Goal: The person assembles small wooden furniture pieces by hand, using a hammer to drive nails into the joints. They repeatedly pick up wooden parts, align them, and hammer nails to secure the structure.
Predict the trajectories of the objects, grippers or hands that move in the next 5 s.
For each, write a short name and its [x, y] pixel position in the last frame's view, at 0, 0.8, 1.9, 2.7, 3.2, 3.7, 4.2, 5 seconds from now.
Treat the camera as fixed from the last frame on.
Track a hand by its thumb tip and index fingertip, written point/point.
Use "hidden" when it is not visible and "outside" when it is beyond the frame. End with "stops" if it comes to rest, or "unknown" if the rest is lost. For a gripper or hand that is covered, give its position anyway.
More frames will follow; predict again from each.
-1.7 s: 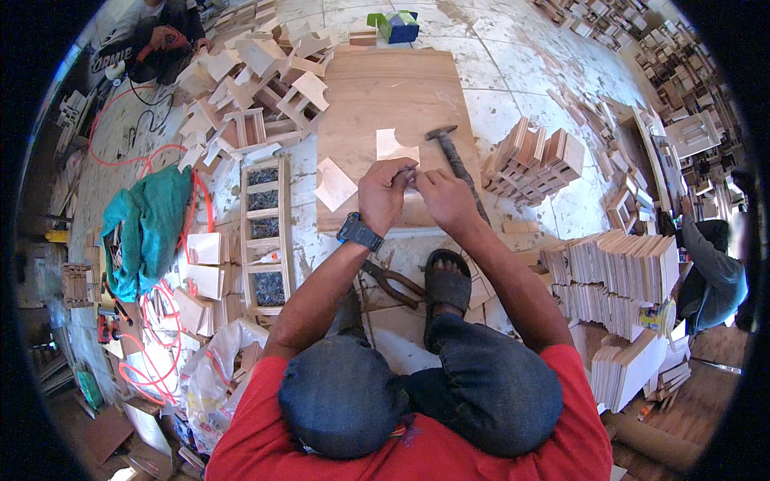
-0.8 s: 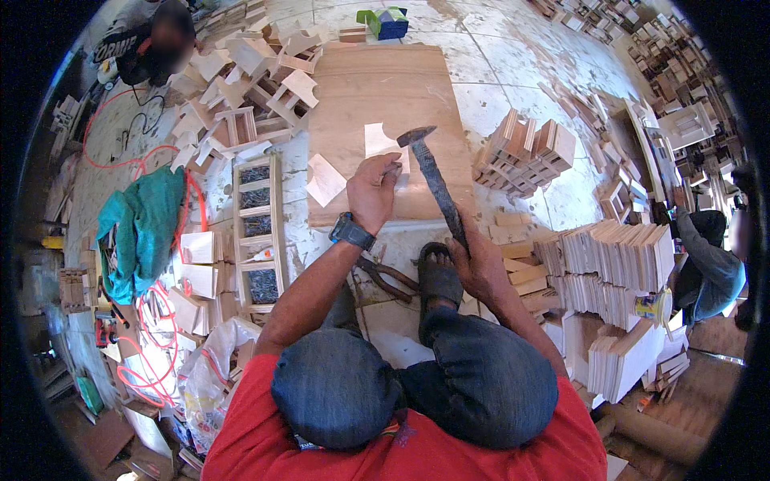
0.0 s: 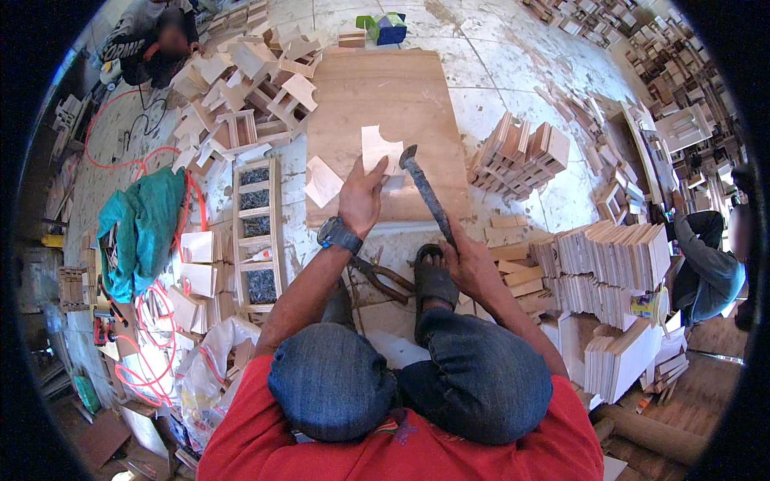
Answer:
dark metal hammer: [428, 196] [426, 193] [428, 214] [436, 216] [441, 214] [440, 175] [455, 184] [448, 161]
left hand: [378, 183]/[387, 158] [375, 182]/[386, 156] [323, 176]/[327, 157] [263, 286]/[260, 286] [350, 177]/[345, 165] [395, 153]/[396, 137] [395, 169]/[390, 118] [391, 168]/[396, 131]
right hand: [445, 246]/[449, 211] [446, 244]/[453, 208] [434, 259]/[443, 233] [439, 259]/[449, 234] [444, 256]/[454, 231] [446, 232]/[458, 193] [457, 234]/[469, 202] [450, 224]/[468, 185]

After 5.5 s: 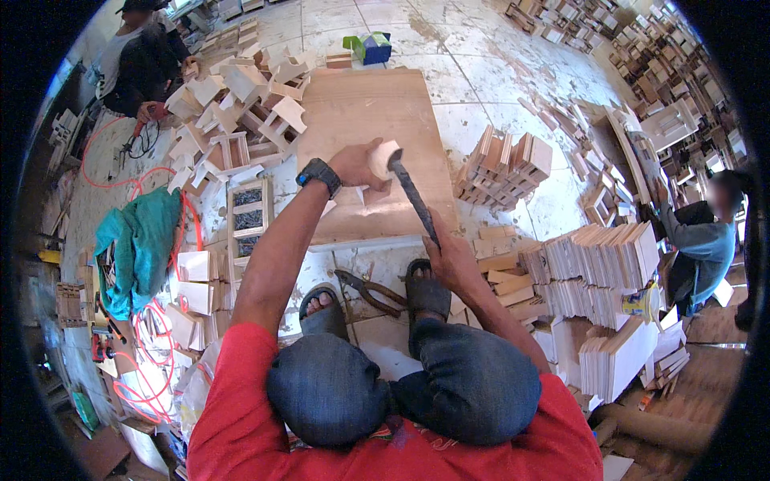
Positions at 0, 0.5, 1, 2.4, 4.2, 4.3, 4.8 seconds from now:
dark metal hammer: [414, 196] [436, 226] [435, 226] [409, 180] [271, 159] [272, 160] [263, 162]
small wooden box assembly: [381, 167] [373, 174] [373, 174] [381, 174] [322, 150] stops
left hand: [381, 191]/[377, 141] [265, 301]/[261, 298] [266, 306]/[259, 302] [379, 171]/[377, 148] [293, 153]/[297, 161] stops
right hand: [428, 241]/[435, 210] [433, 267]/[445, 242] [435, 266]/[445, 238] [425, 235]/[433, 197] [349, 203]/[346, 173] [348, 203]/[345, 175] [342, 206]/[339, 177]

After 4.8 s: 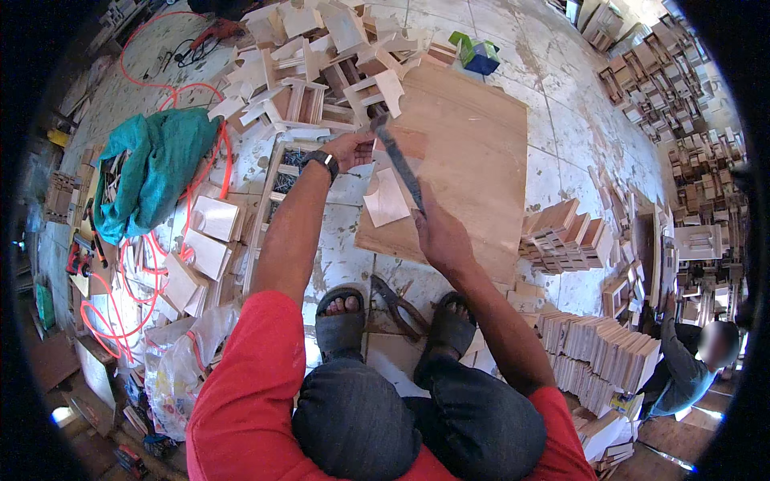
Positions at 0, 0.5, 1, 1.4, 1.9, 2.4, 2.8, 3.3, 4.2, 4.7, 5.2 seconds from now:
dark metal hammer: [401, 164] [521, 232] [559, 287] [559, 287] [559, 287] [559, 287] [559, 287] [525, 273] [528, 313] [538, 313] [559, 261]
small wooden box assembly: [401, 142] [458, 164] [466, 232] [449, 218] [450, 227] stops
notched plywood panel: [386, 200] [386, 200] [386, 200] [385, 193] [467, 210] [460, 210] [458, 207] [455, 206] [455, 206] [458, 200] [453, 206]
left hand: [374, 132]/[372, 140] [451, 172]/[450, 134] [442, 230]/[447, 213] [382, 213]/[366, 175] [446, 242]/[435, 185] [443, 236]/[440, 194] [440, 235]/[436, 192] [275, 283]/[270, 275] [424, 237]/[423, 220] [447, 229]/[454, 213] [445, 239]/[438, 189]
right hand: [416, 219]/[422, 186] [493, 257]/[498, 243] [482, 250]/[502, 227] [438, 239]/[462, 209] [472, 216]/[474, 199] [464, 216]/[466, 201] [466, 214]/[474, 201] [481, 269]/[503, 254] [482, 303]/[483, 296] [477, 319]/[497, 283] [473, 229]/[482, 226]

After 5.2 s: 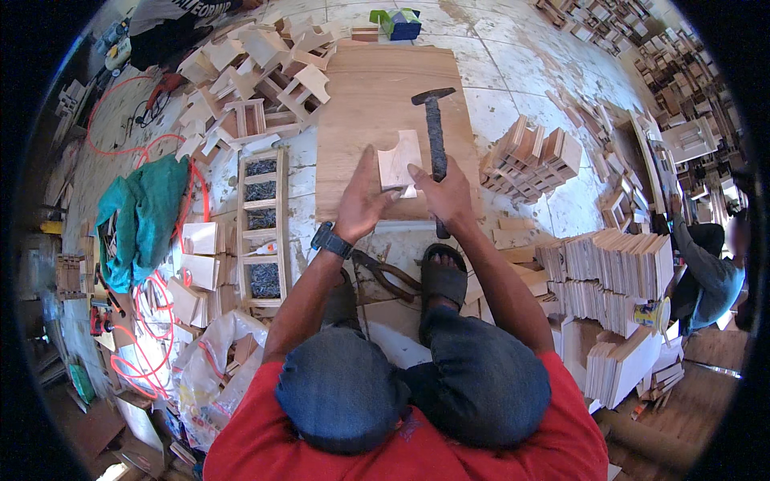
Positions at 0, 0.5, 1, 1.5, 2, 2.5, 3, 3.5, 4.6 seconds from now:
dark metal hammer: [437, 144] [416, 139] [417, 149] [423, 213] [425, 210] [433, 215] [446, 210] [463, 202] [426, 203]
left hand: [394, 191]/[372, 148] [390, 190]/[380, 152] [386, 191]/[393, 157] [388, 187]/[397, 157] [390, 189]/[396, 158] [409, 207]/[370, 166] [272, 282]/[267, 277] [261, 275]/[259, 272] [367, 177]/[373, 162]
right hand: [419, 173]/[431, 169] [412, 172]/[424, 155] [419, 170]/[432, 152] [455, 247]/[465, 201] [449, 249]/[456, 207] [446, 240]/[450, 215] [443, 237]/[452, 215] [458, 234]/[471, 204] [435, 238]/[440, 201]

